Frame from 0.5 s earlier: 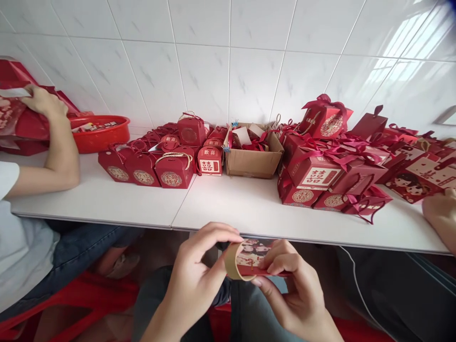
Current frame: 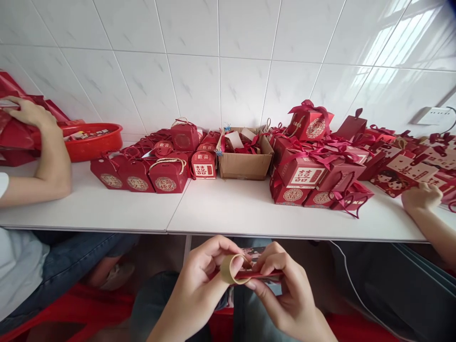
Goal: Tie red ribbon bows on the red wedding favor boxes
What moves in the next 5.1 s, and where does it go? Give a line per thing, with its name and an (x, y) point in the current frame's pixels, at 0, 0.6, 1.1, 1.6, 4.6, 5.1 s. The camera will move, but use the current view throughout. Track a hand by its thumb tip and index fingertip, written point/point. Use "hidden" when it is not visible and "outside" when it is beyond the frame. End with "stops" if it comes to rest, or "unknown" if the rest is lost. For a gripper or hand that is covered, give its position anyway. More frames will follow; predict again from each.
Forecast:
red favor box with cartoon couple: (255, 264) (247, 272) (254, 255) (259, 264) hidden (383, 201)
gold ribbon: (230, 270) (231, 333) (245, 308) (256, 322) hidden (401, 167)
left hand: (247, 260)/(246, 263) (241, 320)/(246, 312) (252, 297)/(257, 297) (259, 301)/(268, 312) unknown
right hand: (253, 283)/(264, 282) (257, 311)/(273, 315) (270, 285)/(280, 297) (282, 304)/(294, 315) unknown

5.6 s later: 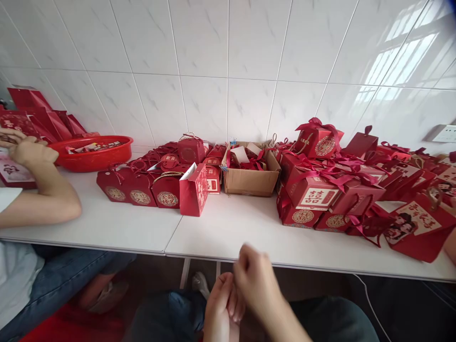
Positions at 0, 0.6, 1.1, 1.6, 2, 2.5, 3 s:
red ribbon: hidden hidden hidden hidden hidden (250, 133) (247, 197)
open cardboard box of ribbons: (250, 174) (250, 174) (251, 170) (244, 167) (240, 165) (243, 166) (251, 173)
right hand: (249, 236)/(249, 243) (265, 233)/(272, 237) (259, 224)/(267, 233) (255, 150)/(251, 149) (240, 151)/(241, 149) (257, 134)/(255, 135) (257, 193)/(256, 195)

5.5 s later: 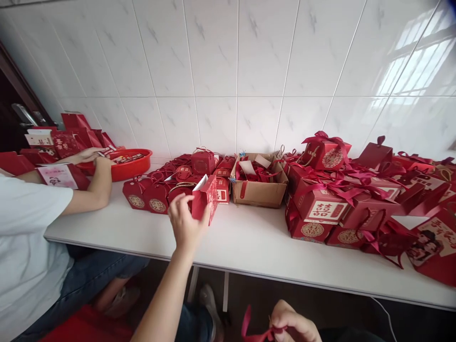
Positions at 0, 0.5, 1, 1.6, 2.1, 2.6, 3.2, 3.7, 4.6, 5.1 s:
red floral favor box: (205, 199) (225, 225) (261, 244) (257, 257) (277, 264) (283, 274) (279, 293) (278, 298) (274, 305) (273, 306)
red ribbon: hidden (265, 316) (260, 258) (256, 264) (264, 266) (254, 273) (253, 307) (249, 311) outside (250, 329)
left hand: (210, 208)/(196, 199) (216, 211)/(215, 209) (248, 238)/(237, 221) (248, 253)/(249, 254) (255, 283)/(250, 261) (233, 277)/(240, 277) (258, 295)/(269, 294) (253, 295)/(264, 297) outside (257, 337)/(261, 306)

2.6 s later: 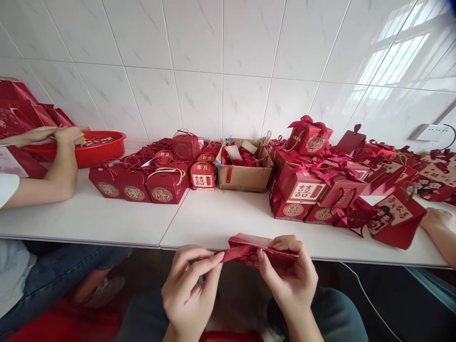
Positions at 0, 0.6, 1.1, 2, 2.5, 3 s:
red floral favor box: (264, 252) (260, 270) (260, 274) (254, 280) (253, 281) (263, 284)
red ribbon: (237, 253) (234, 284) (230, 288) (232, 334) (230, 304) (242, 292)
left hand: (216, 258)/(222, 258) (239, 273)/(250, 270) (234, 273)/(245, 273) (240, 330)/(248, 313) (238, 309)/(242, 282) (240, 291)/(245, 260)
right hand: (261, 254)/(274, 254) (252, 293)/(264, 289) (255, 302)/(269, 299) (261, 320)/(272, 323) (260, 307)/(268, 314) (263, 288)/(273, 295)

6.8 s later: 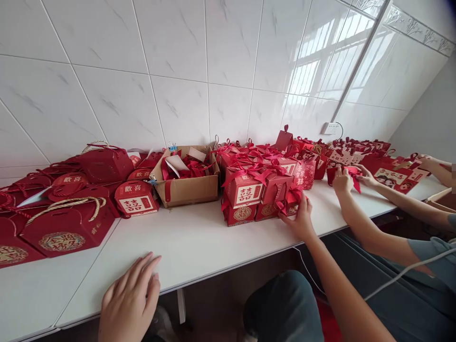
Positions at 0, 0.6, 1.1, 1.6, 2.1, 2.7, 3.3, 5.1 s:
red hexagonal favor box with bow: (292, 202) (322, 201) (301, 200) (289, 209) stops
red favor box with gold rope handle: (71, 226) (71, 226) (71, 226) (71, 226) (71, 226) (72, 233) (123, 240) (141, 250)
left hand: (154, 277)/(160, 258) (156, 276)/(161, 257) (156, 276)/(161, 256) (154, 280)/(160, 261) (114, 329)/(116, 302) (102, 236)/(26, 247) (93, 255)/(64, 241) (133, 272)/(100, 246)
right hand: (282, 214)/(301, 193) (309, 209)/(339, 196) (291, 208)/(310, 190) (285, 219)/(306, 199) (210, 291)/(207, 262) (209, 286)/(208, 260) (210, 284)/(208, 259) unknown

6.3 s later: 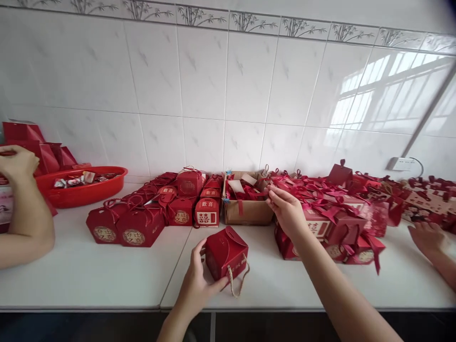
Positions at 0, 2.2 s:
red favor box with gold rope handle: (227, 255) (251, 255)
left hand: (225, 272)/(207, 241) outside/(263, 341)
right hand: (268, 192)/(266, 187) (360, 261)/(348, 250)

